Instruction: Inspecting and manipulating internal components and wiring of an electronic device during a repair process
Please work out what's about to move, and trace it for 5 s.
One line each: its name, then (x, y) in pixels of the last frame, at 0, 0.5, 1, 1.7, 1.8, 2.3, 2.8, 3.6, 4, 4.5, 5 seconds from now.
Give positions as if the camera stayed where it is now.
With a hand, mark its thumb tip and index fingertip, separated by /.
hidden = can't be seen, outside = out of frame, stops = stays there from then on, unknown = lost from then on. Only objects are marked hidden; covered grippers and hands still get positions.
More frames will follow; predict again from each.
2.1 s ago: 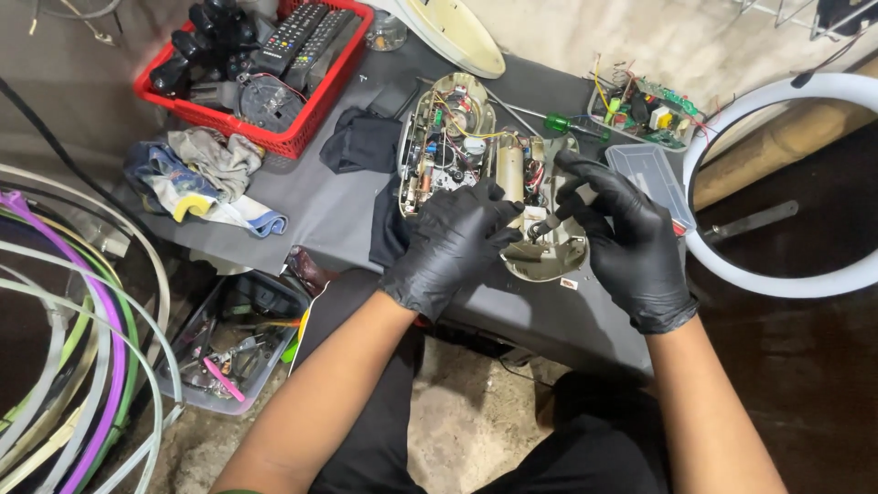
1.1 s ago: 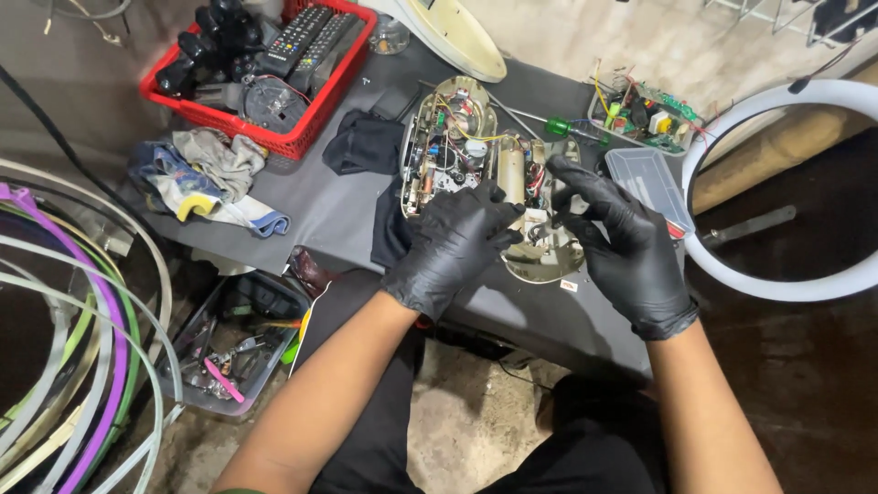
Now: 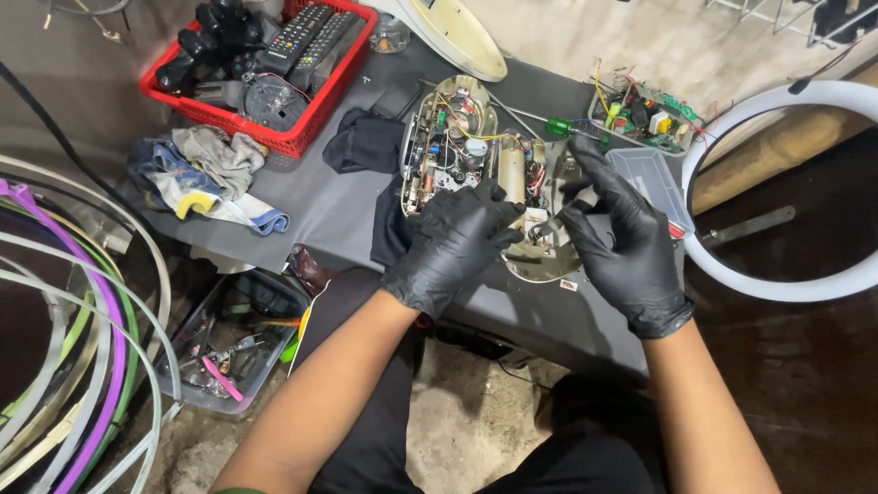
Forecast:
right hand: (565, 205)/(573, 152) (570, 203)/(570, 156) (567, 201)/(563, 163) (570, 202)/(572, 163) (576, 200)/(572, 161) (579, 205)/(569, 156) (564, 205)/(551, 168) (558, 207)/(562, 179) (559, 208)/(551, 173) (555, 216)/(555, 165) (562, 213)/(560, 159)

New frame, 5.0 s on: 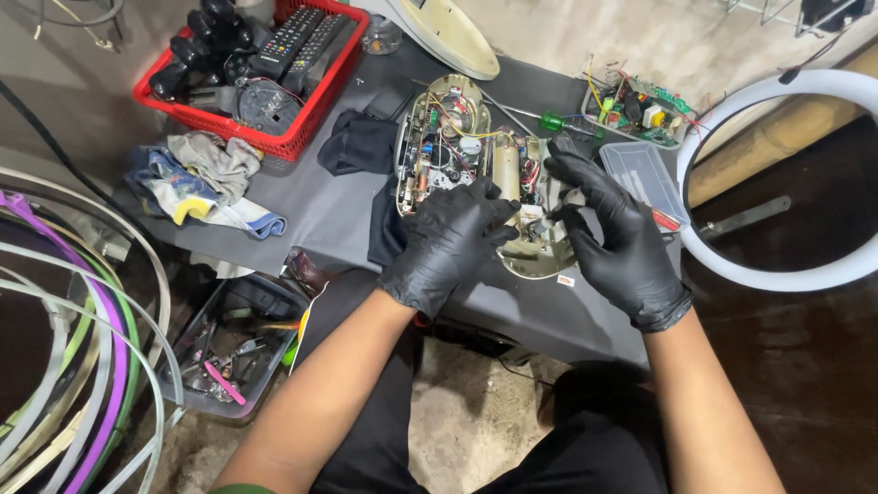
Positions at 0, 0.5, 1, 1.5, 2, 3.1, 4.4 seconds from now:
silver precision screwdriver: (575, 199) (579, 199) (575, 200) (579, 203) (581, 200) (607, 190) (590, 198)
right hand: (554, 208)/(551, 154) (565, 206)/(562, 151) (551, 207)/(551, 147) (548, 207)/(553, 165) (554, 205)/(560, 156) (587, 181)/(622, 134) (568, 200)/(573, 166)

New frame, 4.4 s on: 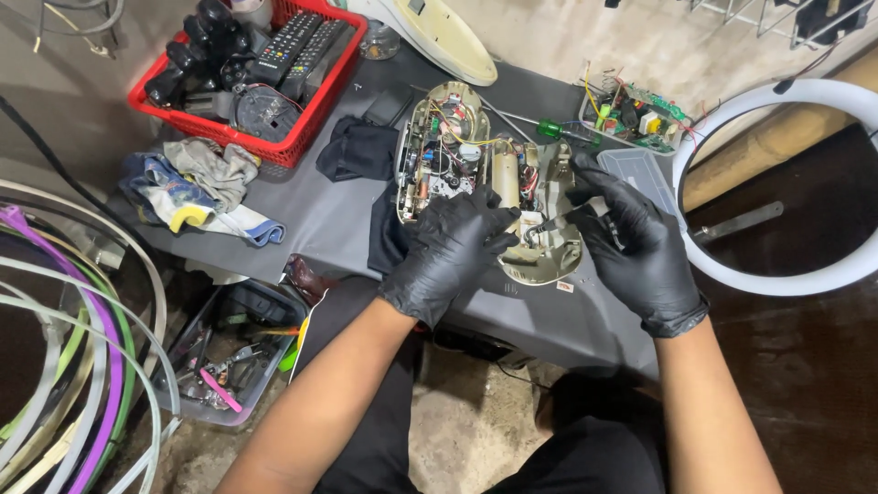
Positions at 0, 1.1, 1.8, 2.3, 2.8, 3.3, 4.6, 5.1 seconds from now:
silver precision screwdriver: (591, 207) (585, 204) (590, 206) (592, 200) (588, 208) (587, 206) (574, 204) (574, 204)
left hand: (515, 239)/(513, 219) (514, 239)/(510, 222) (514, 238)/(517, 216) (516, 239)/(514, 218) (516, 238)/(512, 220) (517, 240)/(515, 222) (526, 231)/(539, 225) (547, 234)/(548, 211)
right hand: (569, 209)/(575, 176) (580, 201)/(584, 156) (581, 209)/(582, 159) (579, 204)/(582, 151) (568, 212)/(579, 143) (557, 219)/(571, 161) (579, 208)/(565, 186) (562, 202)/(569, 188)

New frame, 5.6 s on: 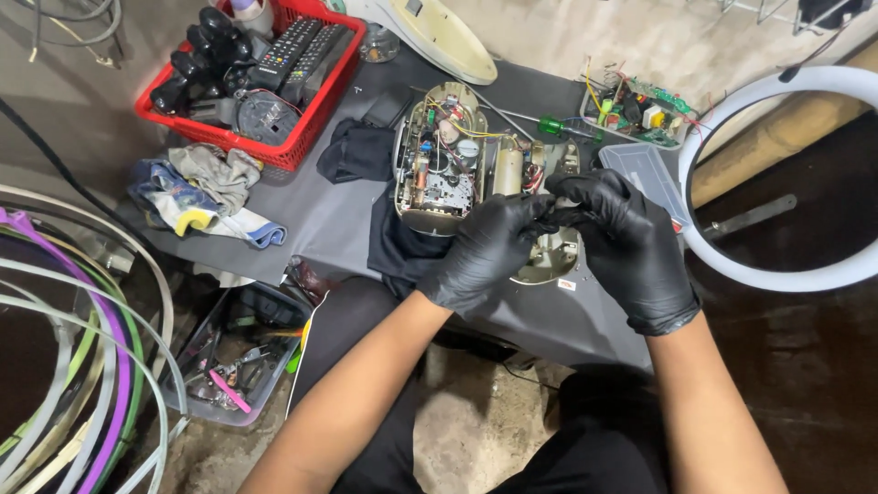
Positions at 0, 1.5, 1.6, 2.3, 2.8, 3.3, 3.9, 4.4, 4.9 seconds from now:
silver precision screwdriver: (565, 203) (565, 202) (567, 203) (563, 204) (564, 197) (589, 187) (646, 181) (614, 202) (590, 214)
left hand: (542, 227)/(559, 221) (554, 218)/(558, 223) (553, 217)/(555, 225) (542, 227)/(542, 220) (545, 225)/(559, 209) (523, 214)/(527, 181) (535, 244)/(512, 165) (537, 221)/(505, 155) (549, 240)/(507, 180)
right hand: (557, 210)/(553, 188) (560, 200)/(554, 191) (563, 199)/(555, 196) (557, 206)/(553, 196) (547, 199)/(554, 181) (568, 185)/(596, 143) (674, 147)/(712, 111) (565, 197)/(580, 198) (575, 218)/(581, 204)

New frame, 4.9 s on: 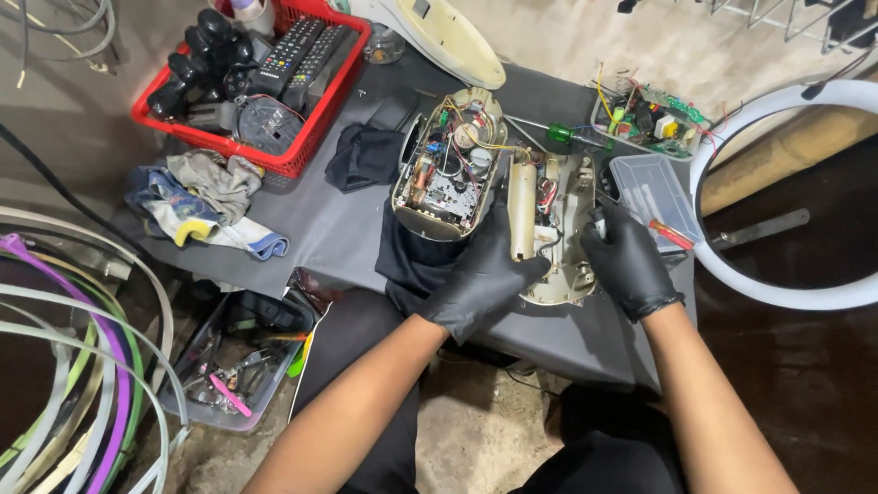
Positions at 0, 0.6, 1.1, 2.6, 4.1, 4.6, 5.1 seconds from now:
silver precision screwdriver: (601, 226) (609, 237) (633, 217) hidden hidden hidden hidden
left hand: (559, 254)/(516, 189) (547, 237)/(510, 186) (559, 233)/(525, 189) (543, 250)/(548, 200) (534, 223)/(535, 215) (528, 214)/(527, 209) (534, 216)/(531, 216)
right hand: (586, 230)/(592, 215) (598, 236)/(601, 223) (609, 226)/(606, 207) (585, 276)/(589, 271) (533, 222)/(538, 218) (529, 221)/(539, 204) (520, 230)/(538, 207)

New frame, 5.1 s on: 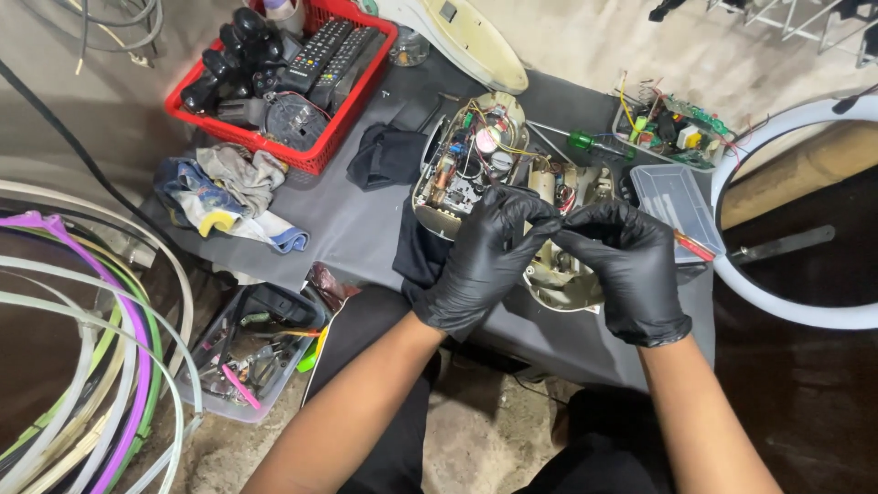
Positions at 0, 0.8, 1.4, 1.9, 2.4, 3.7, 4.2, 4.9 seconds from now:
radio front half with circuit board and speakers: (471, 166) (471, 166) (471, 166) (474, 167) (477, 172) (484, 187) (470, 187) (468, 186)
left hand: (554, 221)/(550, 221) (546, 221)/(547, 222) (514, 184)/(502, 158) (474, 156)/(443, 149) (459, 138)/(451, 141) (473, 204)/(445, 146) (459, 196)/(425, 143) (461, 197)/(429, 142)
right hand: (539, 235)/(558, 212) (551, 214)/(552, 229) (541, 225)/(542, 219) (482, 239)/(479, 231) (456, 264)/(484, 273) (518, 218)/(519, 209) (484, 229)/(477, 214) (481, 227)/(472, 215)

